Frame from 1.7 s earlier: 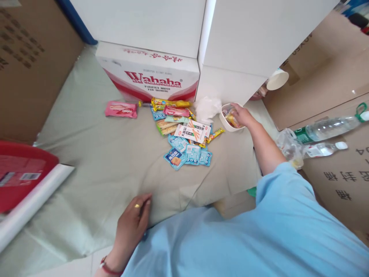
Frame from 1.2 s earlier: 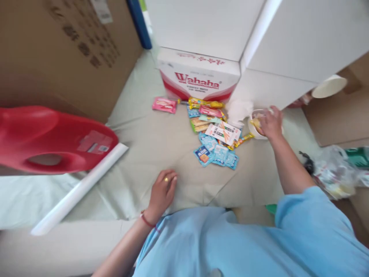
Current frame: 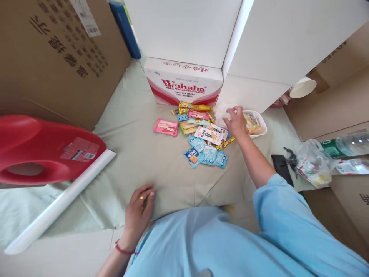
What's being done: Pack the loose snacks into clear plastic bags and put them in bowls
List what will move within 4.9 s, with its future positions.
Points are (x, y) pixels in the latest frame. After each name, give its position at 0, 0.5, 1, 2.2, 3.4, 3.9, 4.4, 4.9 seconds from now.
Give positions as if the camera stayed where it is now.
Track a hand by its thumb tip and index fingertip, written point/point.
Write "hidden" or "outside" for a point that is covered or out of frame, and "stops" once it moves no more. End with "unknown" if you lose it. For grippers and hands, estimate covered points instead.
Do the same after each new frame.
clear plastic sheet: (226, 117) (215, 160) (199, 183) (200, 178) (182, 186) (175, 187) (159, 178) (171, 166)
left hand: (153, 192)/(156, 191) (174, 176)/(180, 178) (196, 182)/(196, 181) (176, 178)/(172, 178) (151, 174)/(149, 174) (137, 181)/(137, 182) (119, 174)/(110, 174) (161, 168)/(159, 171)
right hand: (226, 118)/(227, 114) (217, 162)/(221, 160) (206, 172)/(205, 176) (217, 169)/(220, 170) (205, 172)/(201, 172) (212, 170)/(211, 172) (197, 157)/(202, 160) (195, 163)/(200, 165)

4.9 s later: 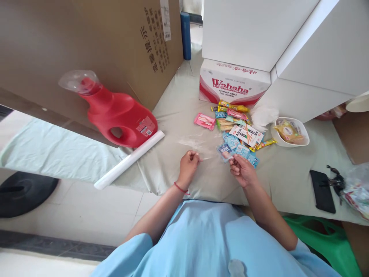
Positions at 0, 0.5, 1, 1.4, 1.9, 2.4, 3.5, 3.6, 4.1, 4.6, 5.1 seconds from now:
pink snack packet: (205, 122) (205, 122) (205, 122) (205, 122) (205, 122) (205, 122) (202, 135) (202, 157) (201, 171) (202, 169) (204, 168)
second pink snack packet: (237, 115) (237, 115) (237, 115) (237, 115) (234, 112) (213, 106) (205, 127) (205, 147) (202, 161) stops
clear plastic sheet: (208, 154) (210, 168) (199, 165) (205, 175) stops
left hand: (200, 153)/(196, 156) (183, 167)/(179, 171) (180, 177)/(184, 172) (191, 161)/(191, 152) (188, 170)/(188, 158) stops
right hand: (234, 155)/(235, 159) (248, 158)/(247, 162) (220, 181)/(213, 174) (221, 190)/(216, 183) (239, 117)/(238, 112) (219, 110)/(218, 109) (204, 134)/(202, 131) (203, 146)/(200, 150) (213, 159)/(214, 170) (204, 176)/(200, 160) (208, 174)/(203, 159)

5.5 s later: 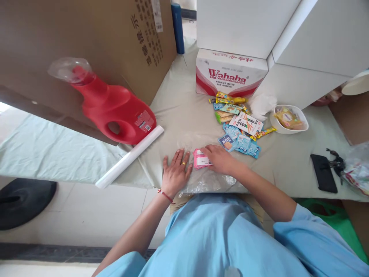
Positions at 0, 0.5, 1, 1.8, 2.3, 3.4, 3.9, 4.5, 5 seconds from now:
clear plastic sheet: (206, 171) (204, 166) (203, 161) (196, 154) (201, 153) (200, 157) (200, 158) (202, 158) (204, 158)
left hand: (191, 165)/(190, 152) (179, 167)/(184, 155) (183, 184)/(189, 176) (173, 152)/(175, 157) (201, 164)/(207, 156) (181, 153)/(180, 149) (178, 158)/(179, 159) (187, 153)/(187, 153) (191, 151)/(202, 134)
right hand: (210, 164)/(201, 151) (227, 188)/(224, 178) (227, 163)/(223, 163) (207, 156)/(203, 155) (207, 141)/(202, 136) (203, 165)/(192, 162) (206, 166)/(196, 159) (206, 167)/(194, 161) (205, 167)/(194, 162)

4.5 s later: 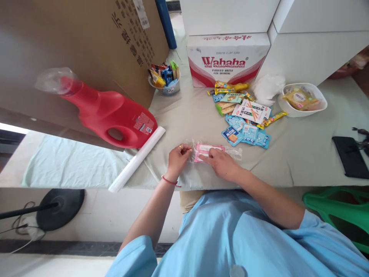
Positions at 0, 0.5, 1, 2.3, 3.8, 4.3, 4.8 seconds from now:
pink snack packet: (208, 155) (209, 155) (208, 155) (210, 157) (214, 158) (323, 105) (306, 94)
clear plastic sheet: (208, 154) (209, 154) (206, 155) (218, 157) (214, 157) (323, 104) (306, 94)
left hand: (191, 150)/(191, 151) (194, 148)/(204, 129) (185, 152)/(184, 157) (212, 167)/(214, 151) (215, 155)/(213, 152) (197, 162)/(193, 160) (188, 169)/(190, 165)
right hand: (212, 162)/(199, 157) (210, 163)/(198, 159) (210, 163)/(200, 161) (233, 157)/(233, 156) (222, 147)/(218, 155) (334, 101)/(327, 98) (316, 87)/(315, 93)

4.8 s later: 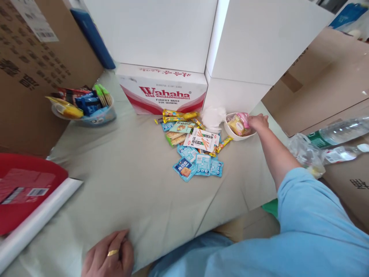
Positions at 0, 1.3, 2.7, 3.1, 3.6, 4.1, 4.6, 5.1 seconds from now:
clear plastic sheet: hidden (196, 190) (208, 195) (205, 202) (203, 204) (207, 199) (216, 203) (201, 187)
left hand: (124, 238)/(128, 230) (179, 201)/(188, 190) (193, 202)/(190, 202) (177, 196)/(173, 198) (192, 222)/(184, 201) (204, 233)/(199, 212) (198, 211)/(198, 212) (197, 213)/(197, 211)
right hand: (248, 116)/(249, 120) (207, 189)/(209, 185) (224, 197)/(222, 200) (229, 198)/(225, 200) (222, 198)/(218, 199) (224, 194)/(222, 195) (234, 190)/(226, 178) (203, 214)/(200, 202)

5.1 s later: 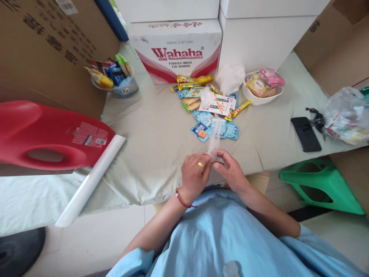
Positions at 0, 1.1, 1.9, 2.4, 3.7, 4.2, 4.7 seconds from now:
clear plastic sheet: (214, 141) (187, 157) (170, 160) (185, 153) (190, 150) (186, 152) (186, 152)
left hand: (211, 162)/(212, 161) (150, 142)/(150, 146) (148, 132)/(148, 132) (174, 155)/(178, 157) (197, 161)/(201, 156) (166, 160)/(164, 155) (169, 161)/(163, 150)
right hand: (216, 160)/(213, 154) (220, 125)/(221, 125) (194, 178)/(176, 176) (183, 181)/(173, 175) unknown

